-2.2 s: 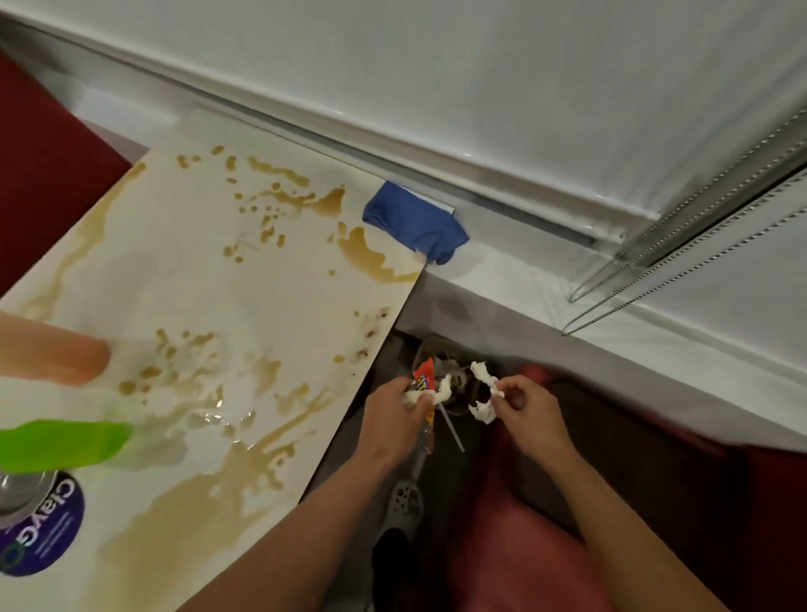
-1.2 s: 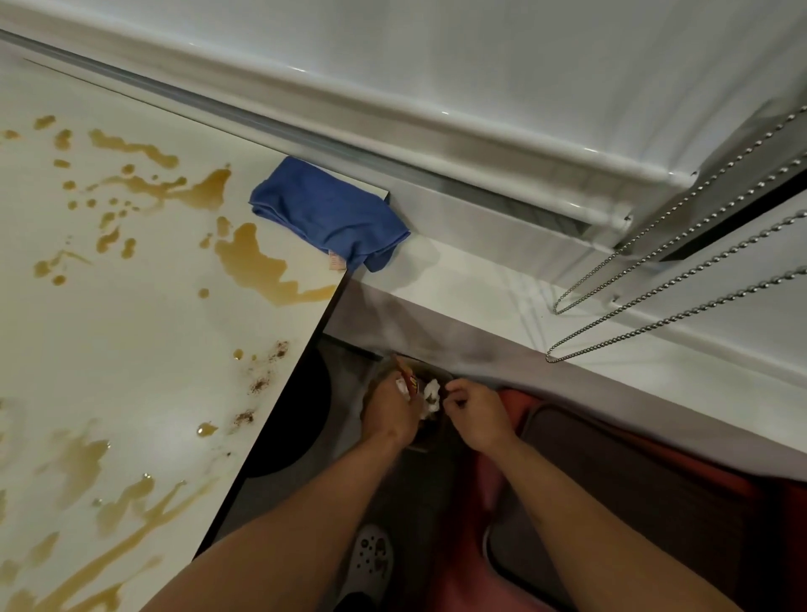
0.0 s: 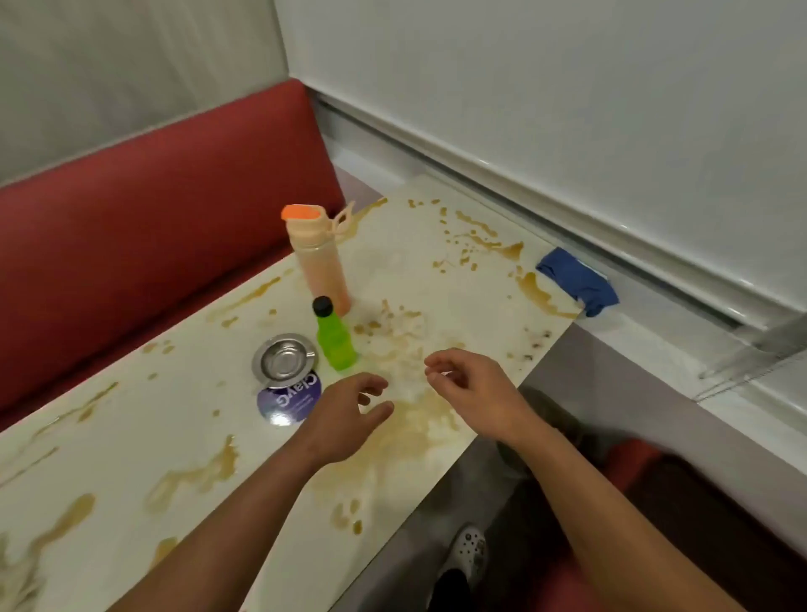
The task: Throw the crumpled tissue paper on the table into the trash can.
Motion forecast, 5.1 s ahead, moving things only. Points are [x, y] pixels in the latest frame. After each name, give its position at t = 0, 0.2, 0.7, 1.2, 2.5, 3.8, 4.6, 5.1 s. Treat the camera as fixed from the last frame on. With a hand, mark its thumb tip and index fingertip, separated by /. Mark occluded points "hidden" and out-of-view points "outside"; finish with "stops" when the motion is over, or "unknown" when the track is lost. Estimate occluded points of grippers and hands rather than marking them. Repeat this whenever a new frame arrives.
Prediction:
stained crumpled tissue: hidden outside outside outside outside [407, 414] [590, 383] [573, 418]
small crumpled tissue wad: hidden [6, 601] [6, 601] outside outside [509, 400] [639, 392] [585, 409]
left hand: [393, 404]/[388, 385] [254, 481]/[254, 457] outside outside outside [406, 420]/[407, 412] [599, 377]/[600, 374] [578, 411]/[582, 409]
right hand: [430, 372]/[423, 362] [318, 440]/[309, 431] [74, 604]/[72, 584] outside outside [503, 394]/[499, 382] [637, 385]/[639, 380] [594, 402]/[594, 396]

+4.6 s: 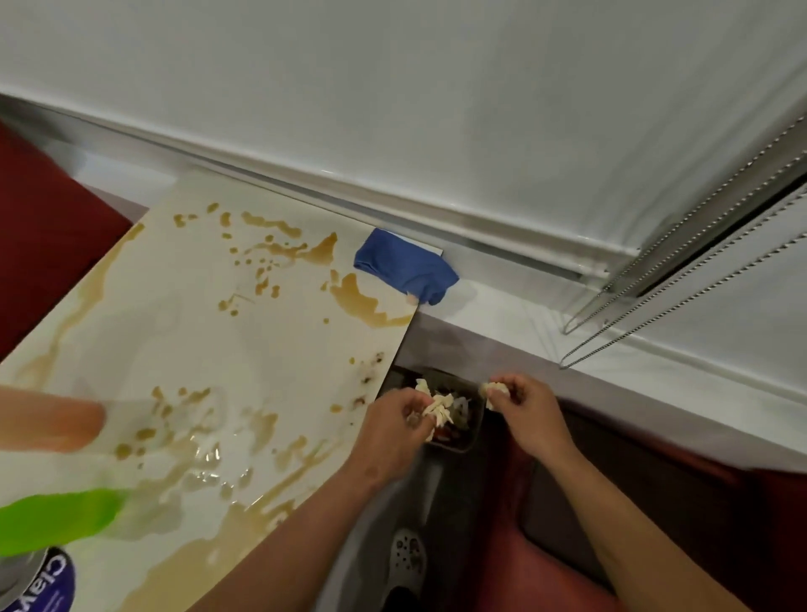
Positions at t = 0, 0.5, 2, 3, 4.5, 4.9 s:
stained crumpled tissue: [436, 409] [450, 418] hidden hidden hidden hidden
small crumpled tissue wad: [496, 392] [464, 396] hidden hidden hidden hidden
left hand: [434, 414]/[435, 408] [443, 428]/[446, 425] outside outside outside outside
right hand: [487, 393]/[487, 388] [466, 398]/[466, 387] outside outside outside outside

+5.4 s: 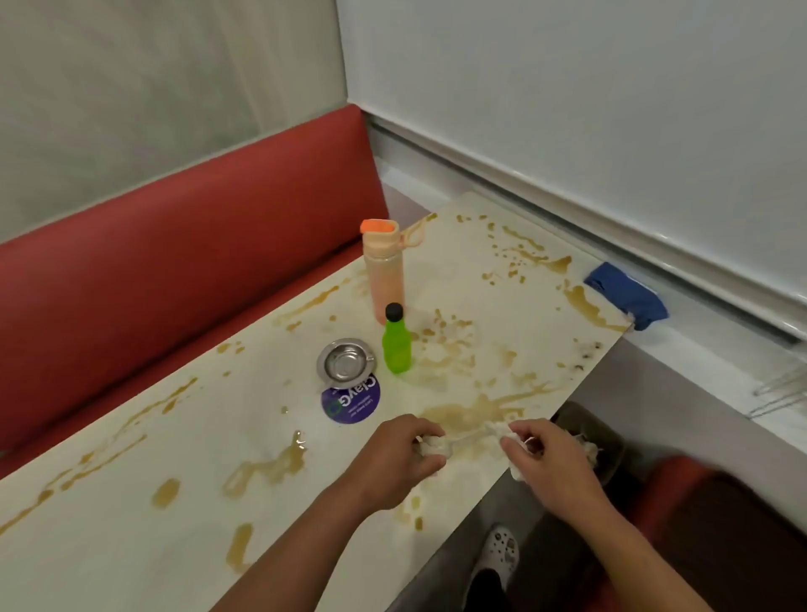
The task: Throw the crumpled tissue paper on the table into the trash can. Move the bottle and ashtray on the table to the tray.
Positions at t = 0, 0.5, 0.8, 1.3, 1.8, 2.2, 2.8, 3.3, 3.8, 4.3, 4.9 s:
stained crumpled tissue: [434, 445] [630, 394] [650, 405] [643, 405] hidden hidden hidden hidden hidden hidden hidden
crumpled white tissue: [509, 442] [654, 419] [665, 433] [641, 425] hidden hidden hidden hidden hidden hidden hidden
round metal ashtray: [345, 362] [345, 362] [345, 362] [345, 362] [345, 362] [345, 362] [345, 362] [345, 361] [348, 359] [340, 369] [426, 366]
green bottle with black cap: [396, 341] [396, 341] [396, 341] [396, 341] [396, 341] [396, 341] [396, 341] [396, 341] [396, 346] [405, 350] [502, 366]
left hand: [444, 457]/[444, 432] [637, 403]/[638, 387] [655, 414]/[658, 402] [641, 411]/[651, 405] [656, 396]/[656, 383] [632, 367]/[629, 351] [453, 396]/[447, 382] [344, 376]/[322, 376] [337, 376]/[327, 388] [326, 391]/[328, 397] [411, 385]/[414, 388]
right hand: [504, 441]/[508, 426] [658, 415]/[662, 407] [669, 427]/[673, 419] [648, 422]/[646, 418] [653, 401]/[652, 390] [655, 366]/[651, 354] [509, 379]/[501, 367] [401, 335]/[392, 315] [390, 332]/[386, 309] [408, 347]/[407, 330] [510, 353]/[512, 332]

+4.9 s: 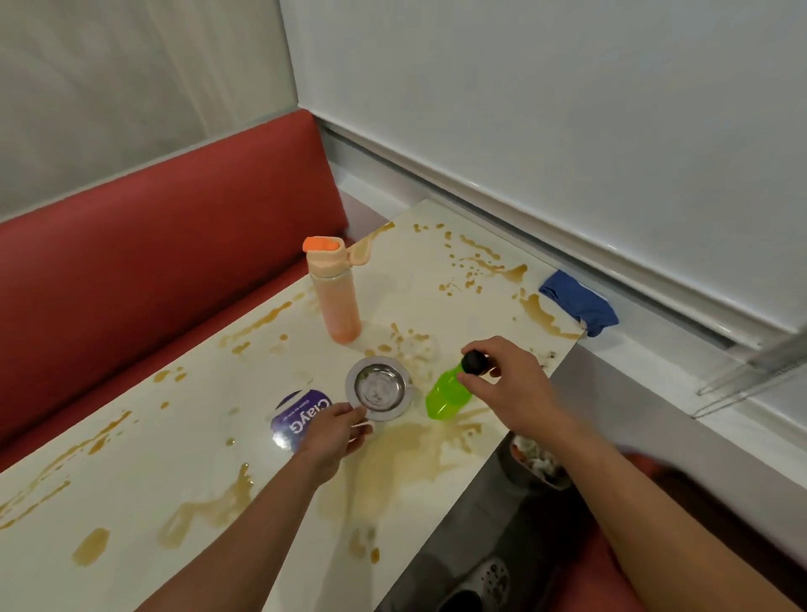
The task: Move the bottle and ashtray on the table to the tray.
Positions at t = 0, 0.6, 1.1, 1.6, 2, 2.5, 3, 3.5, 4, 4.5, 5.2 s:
round metal ashtray: [380, 387] [580, 409] [666, 493] [683, 536] [680, 521] stops
green bottle with black cap: [454, 389] [671, 451] [749, 549] [759, 579] [734, 576] [744, 571] stops
tall orange water bottle: [334, 289] [334, 289] [334, 289] [334, 289] [334, 289] [334, 289] [334, 289] [334, 289] [334, 289] [333, 288] [403, 252]
left hand: [364, 410]/[367, 412] [574, 421]/[573, 427] [664, 495]/[663, 500] [681, 535]/[678, 539] [671, 523]/[671, 518] [674, 511]/[672, 505] [646, 414]/[650, 408] [575, 362]/[576, 356] [437, 331]/[425, 323] [362, 298]/[314, 288] [429, 254]/[405, 239]
right hand: [460, 377]/[461, 354] [713, 445]/[723, 416] [790, 553]/[806, 530] [792, 582]/outside [765, 586]/[781, 567] [769, 564]/[785, 548] [744, 470]/[748, 450] [647, 389]/[648, 369] [520, 317]/[511, 301] [444, 302]/[432, 286] [492, 293]/[480, 274]

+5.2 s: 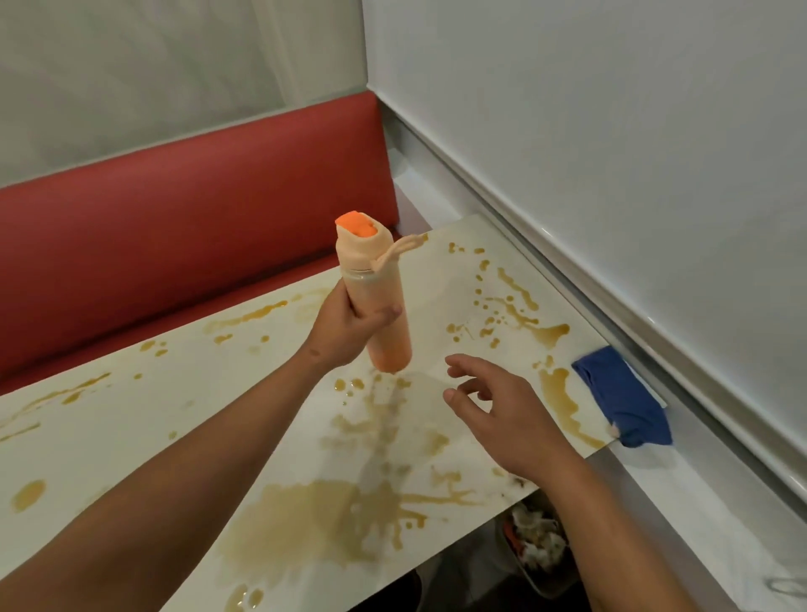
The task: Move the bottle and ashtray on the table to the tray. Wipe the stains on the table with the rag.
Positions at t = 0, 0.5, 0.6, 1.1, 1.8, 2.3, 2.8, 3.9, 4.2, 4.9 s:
tall orange water bottle: [375, 293] [598, 467] [648, 529] outside outside outside outside outside stops
left hand: [398, 306]/[381, 278] [628, 504]/[637, 447] [670, 569]/[686, 500] outside outside outside outside outside outside [470, 538]/[476, 493]
right hand: [448, 387]/[447, 353] [640, 491]/[694, 420] [713, 556]/[767, 484] outside outside outside outside outside outside [574, 584]/[584, 546]

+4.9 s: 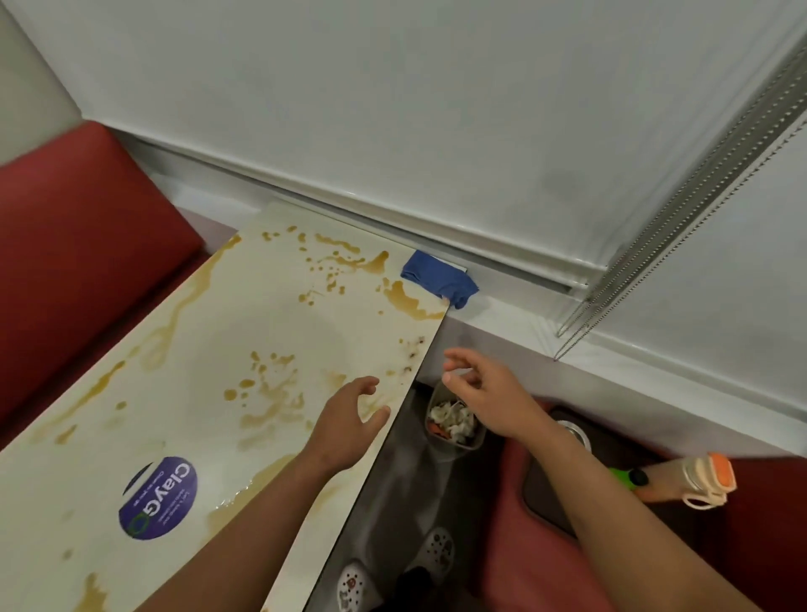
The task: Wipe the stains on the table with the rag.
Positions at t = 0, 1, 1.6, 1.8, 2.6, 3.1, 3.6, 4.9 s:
blue rag: [439, 278] [432, 272] [427, 277] [430, 282] [425, 395] [414, 408] [435, 383] [405, 405]
left hand: [385, 406]/[374, 380] [375, 355]/[365, 336] [375, 346]/[363, 327] [374, 346]/[363, 329] [369, 345]/[363, 332] [367, 352]/[362, 329] stops
right hand: [446, 376]/[442, 354] [429, 291]/[430, 272] [429, 290]/[425, 273] [439, 287]/[430, 279] [413, 377]/[419, 377] [411, 397]/[407, 384] [432, 376]/[430, 359] [399, 392]/[393, 377]

